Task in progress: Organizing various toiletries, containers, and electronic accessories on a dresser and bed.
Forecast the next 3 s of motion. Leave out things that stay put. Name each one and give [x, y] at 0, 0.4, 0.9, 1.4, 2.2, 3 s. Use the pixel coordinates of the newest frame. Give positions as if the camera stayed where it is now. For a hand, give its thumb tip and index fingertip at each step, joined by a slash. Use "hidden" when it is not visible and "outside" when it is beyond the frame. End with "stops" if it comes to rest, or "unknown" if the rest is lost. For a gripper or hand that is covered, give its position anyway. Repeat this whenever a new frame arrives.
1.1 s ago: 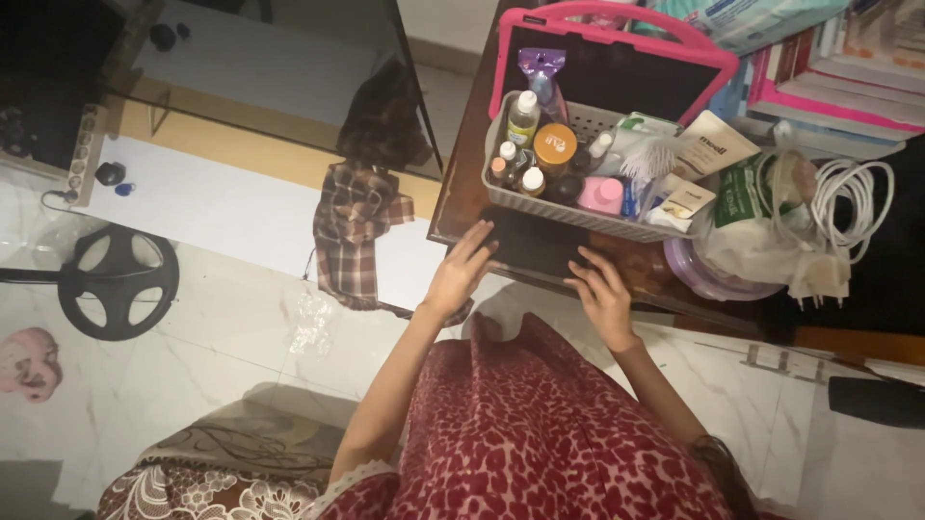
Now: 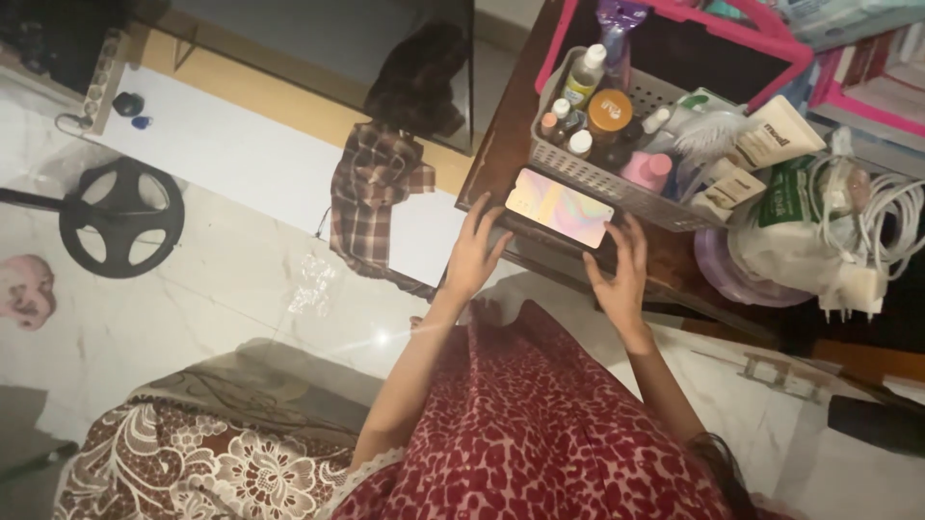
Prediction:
small black container: [127, 104] [127, 104] [127, 104] [127, 104] [127, 104] [156, 135]
left hand: [511, 237]/[501, 209] [468, 243]/[455, 213] [302, 287]/[283, 253] [188, 302]/[166, 271] [84, 186]/[74, 174] [101, 186]/[104, 181]
right hand: [585, 255]/[604, 226] [512, 259]/[522, 231] [363, 283]/[366, 255] [291, 246]/[296, 218] [141, 127]/[117, 118] [141, 145]/[150, 125]

